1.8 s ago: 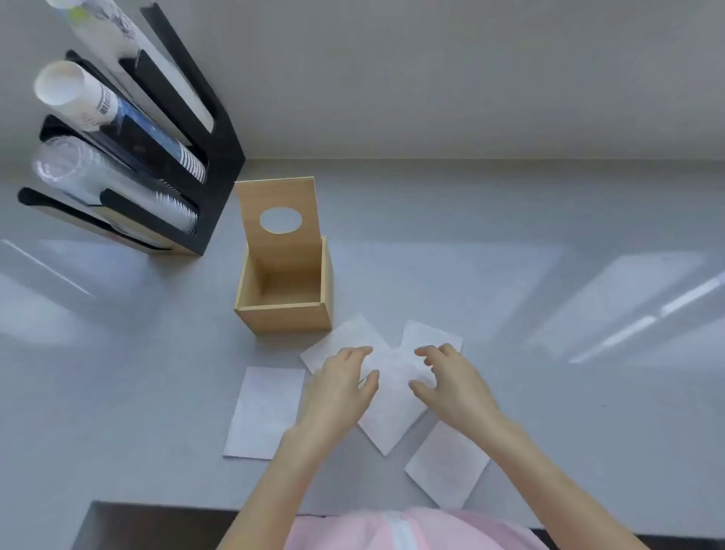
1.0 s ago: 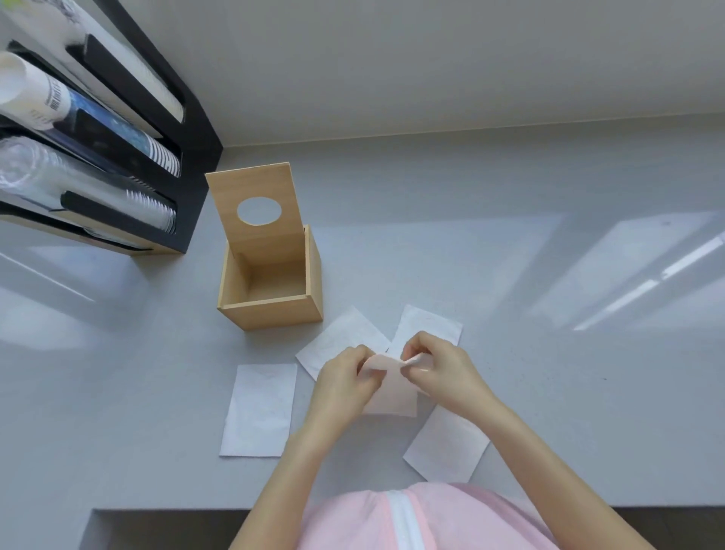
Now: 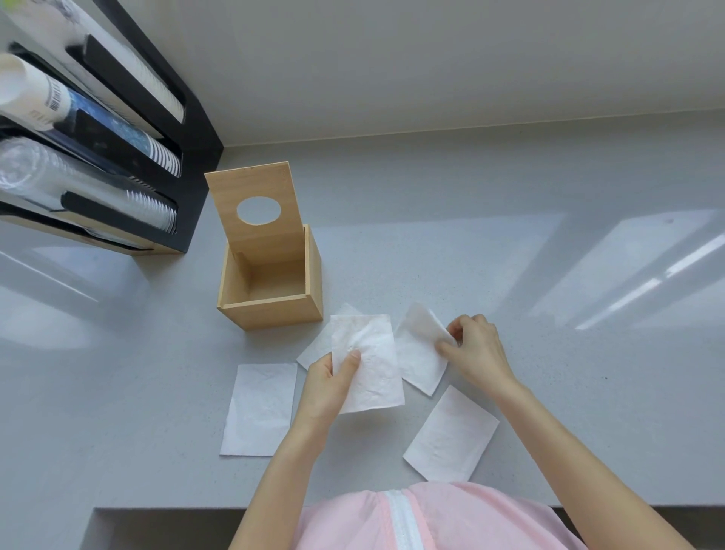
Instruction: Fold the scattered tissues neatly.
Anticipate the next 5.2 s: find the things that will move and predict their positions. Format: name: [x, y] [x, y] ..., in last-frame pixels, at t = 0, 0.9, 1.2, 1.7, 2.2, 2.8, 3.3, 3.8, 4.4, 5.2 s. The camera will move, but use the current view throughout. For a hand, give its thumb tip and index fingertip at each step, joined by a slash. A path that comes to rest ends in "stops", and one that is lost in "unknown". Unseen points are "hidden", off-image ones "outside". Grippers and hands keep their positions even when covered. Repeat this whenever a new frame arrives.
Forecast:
white folded tissue: [423, 348] [375, 381] [391, 381] [388, 381] [378, 380] [378, 392] hidden hidden hidden hidden
white folded tissue: [451, 435] [451, 435] [451, 435] [451, 435] [449, 441] [452, 398] [396, 394] [366, 401] [242, 395] [167, 391]
white folded tissue: [321, 345] [321, 345] [321, 345] [321, 345] [321, 345] [321, 345] [321, 345] [321, 345] [321, 345] [307, 332]
left hand: [359, 346]/[371, 352] [361, 355]/[383, 357] [354, 335]/[397, 339] [372, 353]/[392, 351] [359, 354]/[377, 350] [361, 358]/[381, 353] [367, 350]/[402, 347] [363, 379]/[378, 373] [266, 381]/[280, 374] [219, 369]/[231, 366]
right hand: [443, 343]/[446, 337] [391, 341]/[387, 340] [404, 340]/[393, 339] [404, 331]/[397, 318] [454, 406]/[460, 392] [447, 356]/[454, 374] [394, 345]/[371, 345] [366, 351]/[345, 343] [357, 344]/[383, 325] [328, 331]/[338, 316]

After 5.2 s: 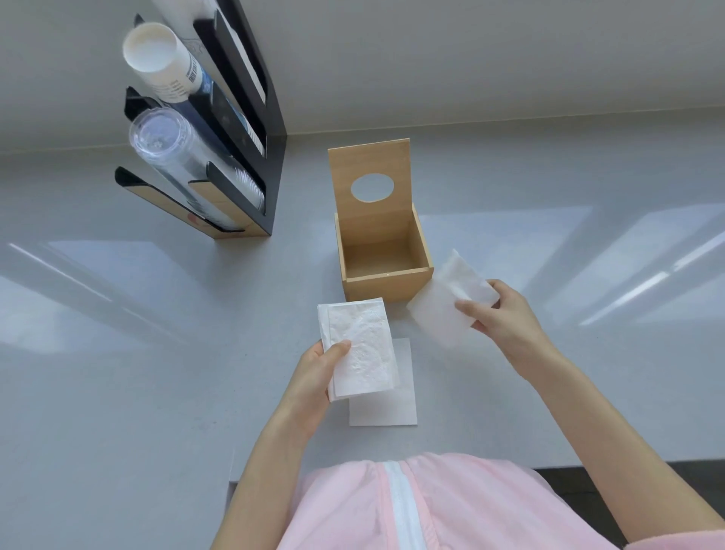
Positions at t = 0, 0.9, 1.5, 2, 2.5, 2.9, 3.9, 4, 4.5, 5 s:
white folded tissue: [452, 299] [383, 356] [380, 355] [376, 360] [330, 352] [327, 353] hidden hidden hidden hidden
white folded tissue: [385, 399] [385, 399] [385, 399] [385, 399] [385, 399] [382, 383] [365, 358] [371, 357] [372, 360] [357, 342]
left hand: [351, 341]/[365, 336] [352, 335]/[384, 332] [363, 337]/[391, 338] [370, 356]/[382, 346] [326, 346]/[336, 338] [323, 346]/[333, 338] [365, 351]/[379, 348] [364, 348]/[382, 346] [359, 343]/[380, 341] [349, 334]/[363, 323]
right hand: [457, 301]/[461, 289] [394, 328]/[391, 324] [391, 324]/[390, 319] [385, 328]/[384, 326] [395, 363]/[404, 331] [400, 363]/[404, 357] [380, 340]/[367, 330] [382, 340]/[376, 333] [384, 340]/[381, 333] [380, 341]/[399, 323]

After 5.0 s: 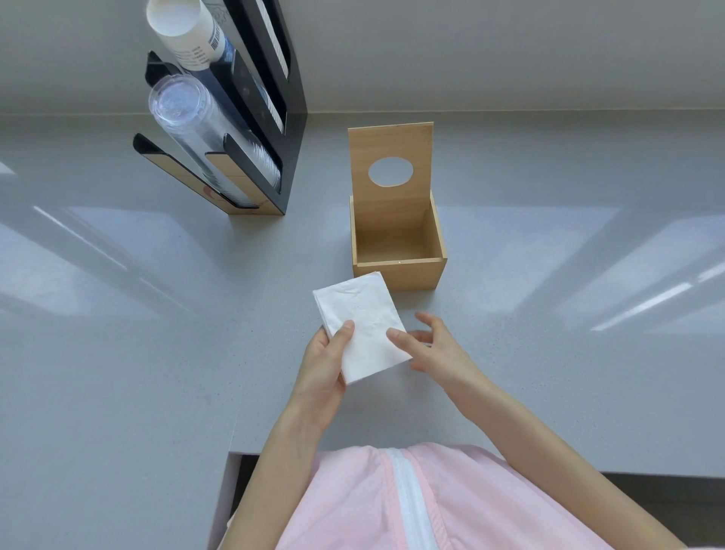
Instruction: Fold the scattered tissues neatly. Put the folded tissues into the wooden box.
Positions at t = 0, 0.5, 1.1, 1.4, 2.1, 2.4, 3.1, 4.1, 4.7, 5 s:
white folded tissue: [362, 327] [370, 323] [387, 326] [394, 281] [397, 226] [395, 237] [394, 248] stops
left hand: [355, 318]/[370, 309] [346, 310]/[354, 308] [353, 311]/[361, 313] [353, 269]/[364, 268] [357, 211]/[354, 209] [353, 230]/[365, 218] [361, 230]/[364, 232] [384, 244]/[387, 227] [421, 362]/[396, 316] [426, 419]/[394, 368]
right hand: [386, 328]/[407, 312] [402, 333]/[398, 330] [419, 319]/[414, 320] [433, 273]/[426, 274] [437, 206]/[436, 209] [431, 217]/[423, 217] [427, 226]/[425, 231] [417, 250]/[399, 229] [474, 372]/[463, 320] [480, 419]/[465, 362]

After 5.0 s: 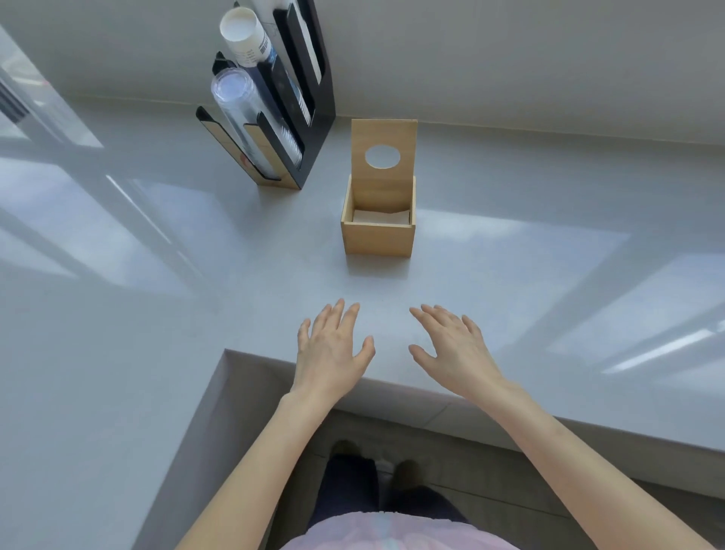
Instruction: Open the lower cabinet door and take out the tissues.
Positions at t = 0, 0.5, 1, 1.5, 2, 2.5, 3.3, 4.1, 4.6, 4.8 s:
white cabinet door: hidden [336, 404] [336, 404] [336, 404] [336, 404] [336, 404] [334, 432] [287, 492] [252, 506] [249, 510]
left hand: [369, 329]/[354, 294] [336, 390]/[330, 343] [326, 452]/[322, 399] [347, 445]/[346, 396] [373, 439]/[372, 398] [390, 424]/[393, 388] [385, 457]/[385, 443] [322, 535]/[326, 525] outside/[271, 546] outside/[265, 547]
right hand: [412, 337]/[411, 299] [388, 395]/[393, 352] [386, 461]/[391, 410] [409, 449]/[409, 403] [421, 428]/[414, 388] [438, 429]/[435, 392] [415, 477]/[408, 454] outside/[336, 548] outside outside

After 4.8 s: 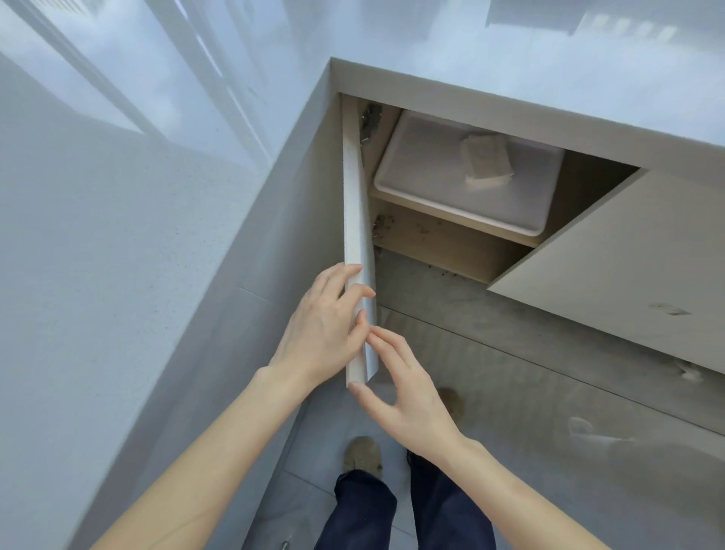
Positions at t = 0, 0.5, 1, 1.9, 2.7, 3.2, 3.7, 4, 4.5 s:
white cabinet door: [358, 244] [324, 208] stops
stack of white tissues: [486, 160] [486, 160] [486, 160] [486, 160] [487, 161] [474, 176] [485, 216] [480, 211] [518, 138]
left hand: [361, 308]/[367, 297] [441, 261]/[433, 214] [471, 236]/[453, 198] [477, 185]/[469, 165] [477, 176]/[472, 165] [451, 178]/[449, 187] [457, 218]/[453, 218] [446, 225]/[445, 224] [472, 172]/[472, 158]
right hand: [351, 379]/[353, 324] [457, 294]/[474, 245] [489, 260]/[502, 218] [491, 187]/[508, 165] [487, 172]/[498, 165] [472, 198]/[470, 185] [484, 252]/[484, 232] [484, 239]/[494, 224] [517, 198]/[511, 192]

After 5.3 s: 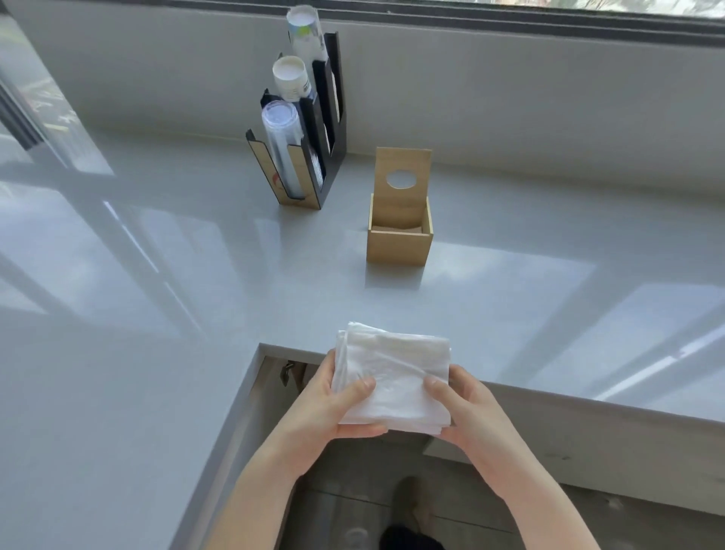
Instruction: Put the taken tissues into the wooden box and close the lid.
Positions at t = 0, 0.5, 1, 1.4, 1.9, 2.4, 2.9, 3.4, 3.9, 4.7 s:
stack of white tissues: [393, 379] [414, 252] [422, 210] [401, 201] [400, 206] [398, 214] [396, 227] [402, 225] [398, 229] [398, 223]
left hand: [381, 376]/[374, 338] [395, 243]/[389, 228] [399, 201]/[401, 191] [379, 194]/[378, 194] [380, 202]/[373, 208] [382, 211]/[372, 212] [381, 227]/[372, 227] [389, 223]/[380, 230] [386, 229]/[375, 238] [392, 156]/[392, 138]
right hand: [423, 371]/[412, 360] [437, 253]/[426, 248] [441, 211]/[433, 208] [422, 202]/[418, 203] [424, 200]/[424, 203] [426, 207]/[423, 206] [422, 222]/[414, 219] [421, 226]/[416, 233] [421, 233]/[412, 239] [421, 165]/[418, 142]

